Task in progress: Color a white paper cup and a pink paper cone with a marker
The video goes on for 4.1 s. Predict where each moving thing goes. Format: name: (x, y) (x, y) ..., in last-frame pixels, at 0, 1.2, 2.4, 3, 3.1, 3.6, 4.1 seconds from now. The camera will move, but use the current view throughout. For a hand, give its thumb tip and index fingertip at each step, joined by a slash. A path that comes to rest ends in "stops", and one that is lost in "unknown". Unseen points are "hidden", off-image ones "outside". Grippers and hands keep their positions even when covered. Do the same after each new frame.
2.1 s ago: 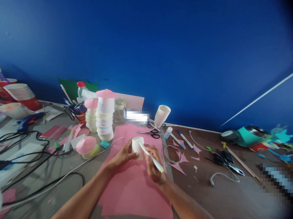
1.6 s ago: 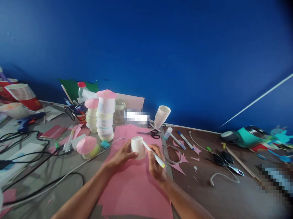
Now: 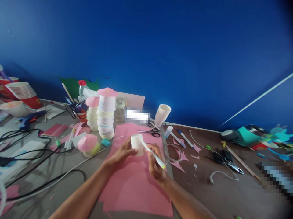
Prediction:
white marker with yellow end: (154, 155) hidden (152, 154) (149, 156) (151, 156) (149, 159) (148, 157)

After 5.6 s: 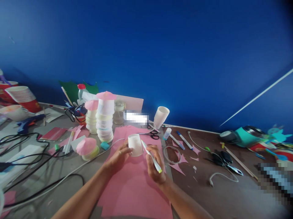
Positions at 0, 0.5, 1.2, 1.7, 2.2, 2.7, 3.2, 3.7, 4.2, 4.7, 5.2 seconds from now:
white marker with yellow end: (152, 157) (147, 160) (151, 157) (152, 152) (149, 162) (147, 163) (150, 160) (148, 161) (148, 159) (147, 158) (145, 164)
left hand: (134, 149)/(139, 144) (134, 151)/(138, 144) (133, 148)/(139, 143) (134, 150)/(140, 145) (142, 155)/(142, 146) (142, 154)/(141, 145) (142, 154)/(141, 144) (142, 154)/(141, 144) (141, 154)/(143, 143) (140, 153)/(141, 147) (139, 151)/(139, 147)
right hand: (149, 155)/(146, 150) (145, 159)/(141, 154) (148, 155)/(144, 151) (148, 151)/(145, 144) (145, 162)/(141, 153) (143, 162)/(138, 155) (147, 158)/(142, 152) (145, 159)/(141, 153) unknown

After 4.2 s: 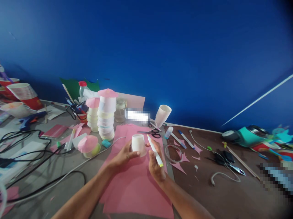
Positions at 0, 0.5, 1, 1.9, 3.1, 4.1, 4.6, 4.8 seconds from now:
white marker with yellow end: (149, 158) (149, 156) (147, 163) (152, 157) (155, 153) stops

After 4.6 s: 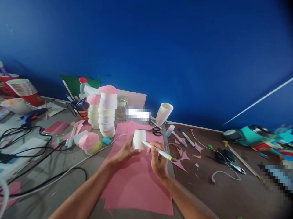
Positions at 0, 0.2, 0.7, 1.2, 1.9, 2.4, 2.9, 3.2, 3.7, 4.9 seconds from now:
white marker with yellow end: (157, 150) (156, 150) (160, 145) (163, 145) (154, 153) (153, 155) (154, 155) (157, 154) (154, 158) (158, 153)
left hand: (143, 150)/(142, 135) (143, 151)/(142, 136) (140, 148)/(141, 138) (139, 146)/(140, 139) (142, 149)/(143, 139) stops
right hand: (154, 147)/(149, 146) (153, 147)/(148, 146) (157, 141)/(153, 143) (161, 142)/(156, 142) (151, 149)/(145, 148) (149, 151)/(143, 150) (149, 151)/(144, 150) (152, 150)/(148, 148) (148, 153)/(144, 151) (154, 147)/(149, 146)

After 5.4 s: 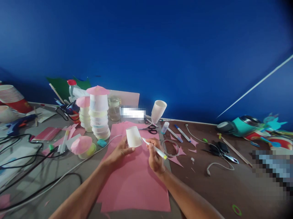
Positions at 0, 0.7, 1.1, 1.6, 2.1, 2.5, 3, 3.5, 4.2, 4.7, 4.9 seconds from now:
right hand: (152, 143)/(146, 143) (152, 144)/(146, 144) (153, 146)/(146, 145) (151, 143)/(146, 142) (151, 143)/(147, 144) (149, 146)/(146, 146) (150, 145)/(147, 146) (147, 147)/(144, 146) (151, 144)/(149, 148) (146, 146)/(143, 148) (148, 145)/(146, 149)

